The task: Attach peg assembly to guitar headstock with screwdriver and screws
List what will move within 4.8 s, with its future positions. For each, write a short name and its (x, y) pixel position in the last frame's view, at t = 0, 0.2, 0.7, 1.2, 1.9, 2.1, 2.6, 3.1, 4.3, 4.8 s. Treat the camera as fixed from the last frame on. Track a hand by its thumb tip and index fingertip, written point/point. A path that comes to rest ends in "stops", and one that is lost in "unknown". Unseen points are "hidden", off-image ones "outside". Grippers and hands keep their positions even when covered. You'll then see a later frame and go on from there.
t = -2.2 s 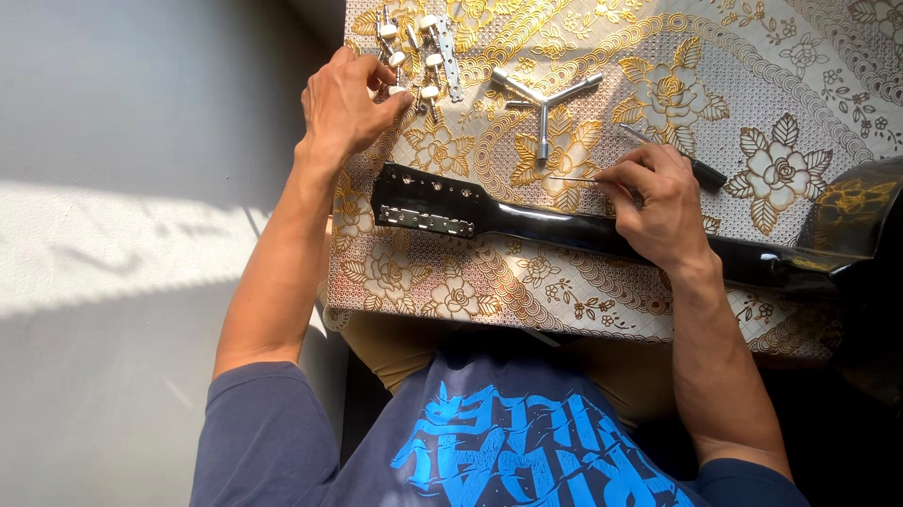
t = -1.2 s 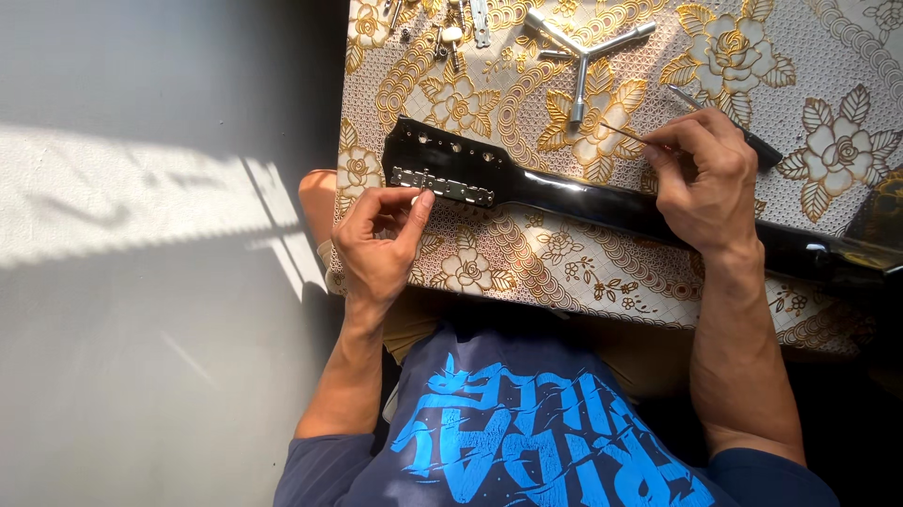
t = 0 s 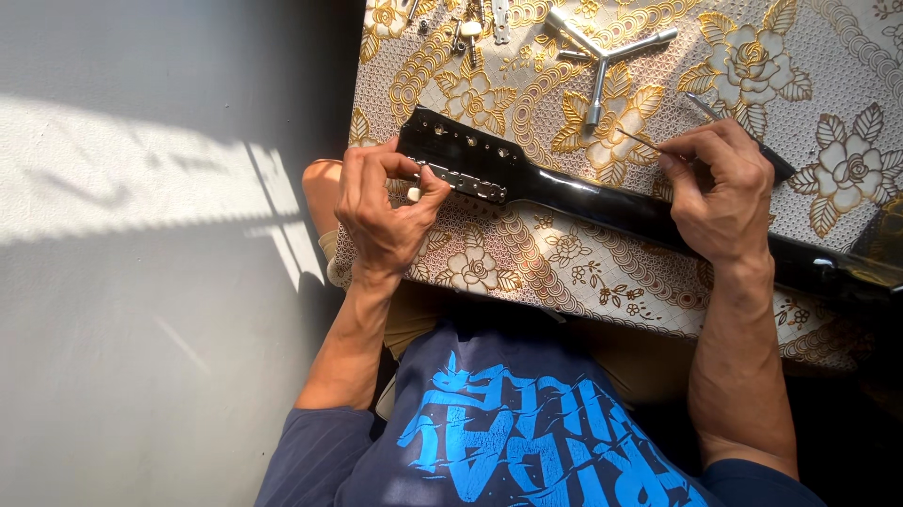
tuning peg with white knob: (415, 190) (413, 189) (415, 196) (415, 196) (415, 196) (415, 196) (414, 208) stops
thin screwdriver with clear red handle: (663, 152) (670, 148) (674, 148) (675, 145) (652, 200) (631, 200) (623, 209) (629, 214) (624, 215) (604, 167)
metal string post: hidden hidden hidden hidden (412, 33) (395, 53) (390, 146) hidden hidden hidden
left hand: (420, 165)/(407, 173) (424, 171)/(386, 141) (396, 44)/(393, 46) (412, 12)/(405, 23) (411, 44)/(399, 40) (391, 66)/(383, 54) (381, 147)/(392, 140) (410, 197)/(421, 184) (408, 191)/(417, 188) (387, 193)/(416, 173)
right hand: (664, 152)/(665, 147) (672, 152)/(672, 149) (677, 152)/(678, 150) (679, 152)/(679, 147) (605, 213)/(619, 188) (591, 244)/(605, 193) (583, 233)/(602, 190) (587, 231)/(608, 187) (584, 232)/(604, 188) (586, 173)/(578, 155)

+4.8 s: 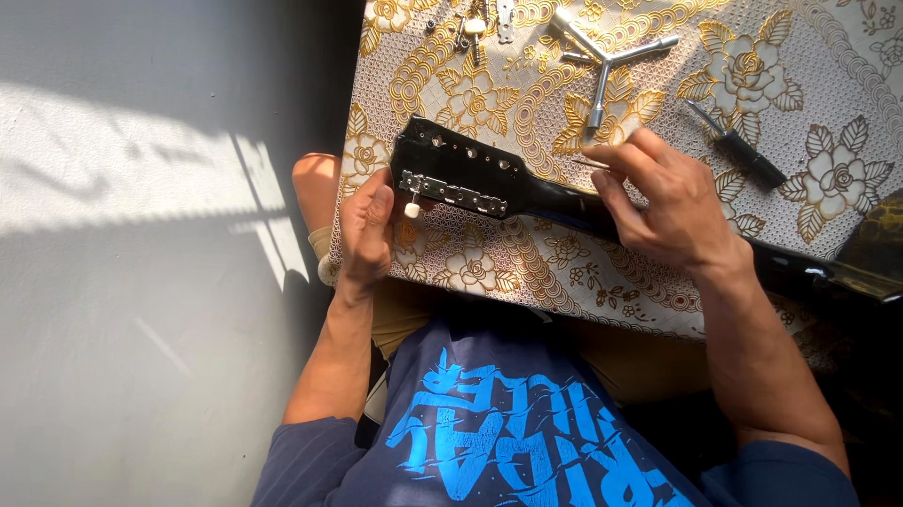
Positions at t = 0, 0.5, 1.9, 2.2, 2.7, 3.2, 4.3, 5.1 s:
black guitar: (625, 225) (620, 228) (616, 222) (613, 222) (620, 224) (596, 236) (633, 243) (637, 234)
tuning peg with white knob: (412, 207) (415, 209) (416, 207) (416, 206) (417, 205) (417, 208) (398, 238) (416, 216)
thin screwdriver with clear red handle: (610, 168) (441, 5) (453, 169) (445, 179) (441, 163) (499, 116) (543, 133) (543, 133)
small dark tuner gear: (430, 25) hidden (413, 193) (414, 192) (413, 188) (422, 192) (420, 218) (413, 195)
small dark screw: hidden hidden (540, 107) (540, 107) (540, 107) (540, 107) (540, 107) (470, 156)
left hand: (390, 189)/(419, 169) (401, 187)/(405, 211) (400, 186)/(409, 206) (400, 184)/(410, 205) (401, 190)/(416, 201) (400, 189)/(403, 221) (391, 212)/(394, 227) (393, 188)/(373, 223)
right hand: (591, 173)/(583, 156) (431, 16)/(446, 17) (417, 197)/(421, 190) (415, 192)/(428, 191) (417, 184)/(442, 169) (503, 122)/(504, 128) (568, 97)/(572, 104) (424, 191)/(431, 190)

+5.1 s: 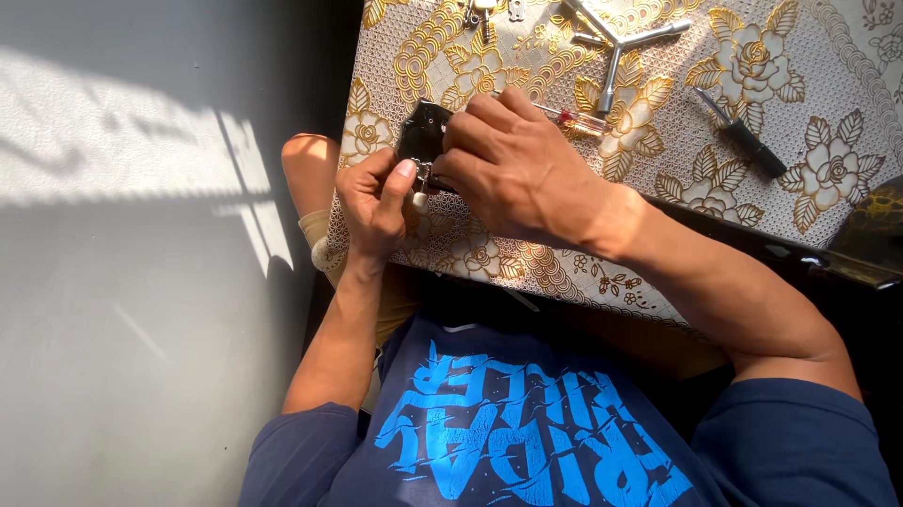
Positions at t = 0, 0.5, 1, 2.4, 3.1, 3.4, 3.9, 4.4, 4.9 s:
black guitar: (657, 215) (633, 213) (629, 214) (569, 195) (672, 227) (673, 228) (676, 230) (672, 229) (682, 235)
black-handled screwdriver: (745, 139) (745, 139) (745, 139) (546, 161) (485, 149) (486, 149) (495, 156) (481, 161) (464, 179)
small dark screw: (487, 133) (429, 173) (430, 174) hidden hidden hidden hidden hidden hidden
left hand: (407, 164)/(383, 201) (409, 163)/(394, 202) (411, 161)/(407, 199) (413, 159)/(395, 198) stops
right hand: (443, 166)/(450, 166) (439, 162)/(442, 173) (447, 179)/(442, 182) (576, 165)/(602, 126) (497, 150)/(504, 112) (500, 152)/(508, 114) (504, 160)/(518, 122) (490, 165)/(496, 129) (470, 183)/(476, 164)

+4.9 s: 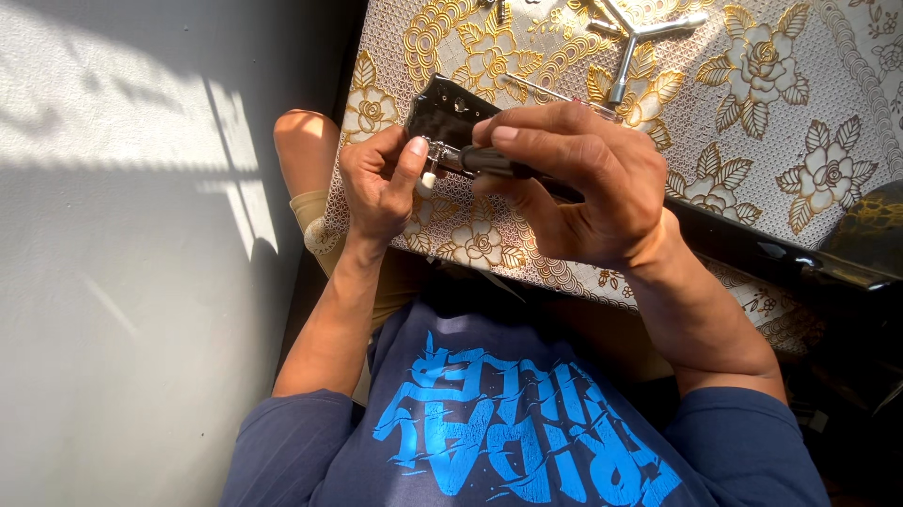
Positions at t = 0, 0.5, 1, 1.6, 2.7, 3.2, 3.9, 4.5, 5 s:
right hand: (487, 164)/(498, 143) (485, 187)/(499, 170) (516, 176)/(487, 160) (483, 193)/(488, 164) (487, 189)/(493, 163) (508, 187)/(490, 169) (498, 178)/(500, 162) (509, 185)/(517, 186) (468, 200)/(498, 162)

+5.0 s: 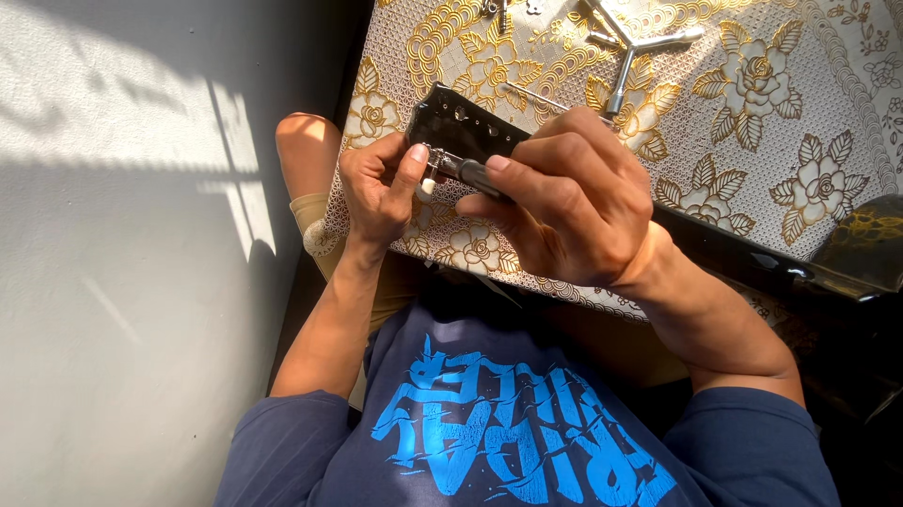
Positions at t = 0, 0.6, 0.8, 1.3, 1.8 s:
black guitar: (674, 232) (441, 109) (444, 114) (449, 104) (451, 105)
left hand: (422, 147)/(393, 189) (419, 151)/(389, 190) (419, 149)/(404, 187) (426, 144)/(410, 183) (423, 148)/(416, 182)
right hand: (469, 205)/(498, 168) (456, 181)/(480, 165) (471, 177)/(501, 190) (482, 145)/(508, 172) (441, 131)/(505, 170)

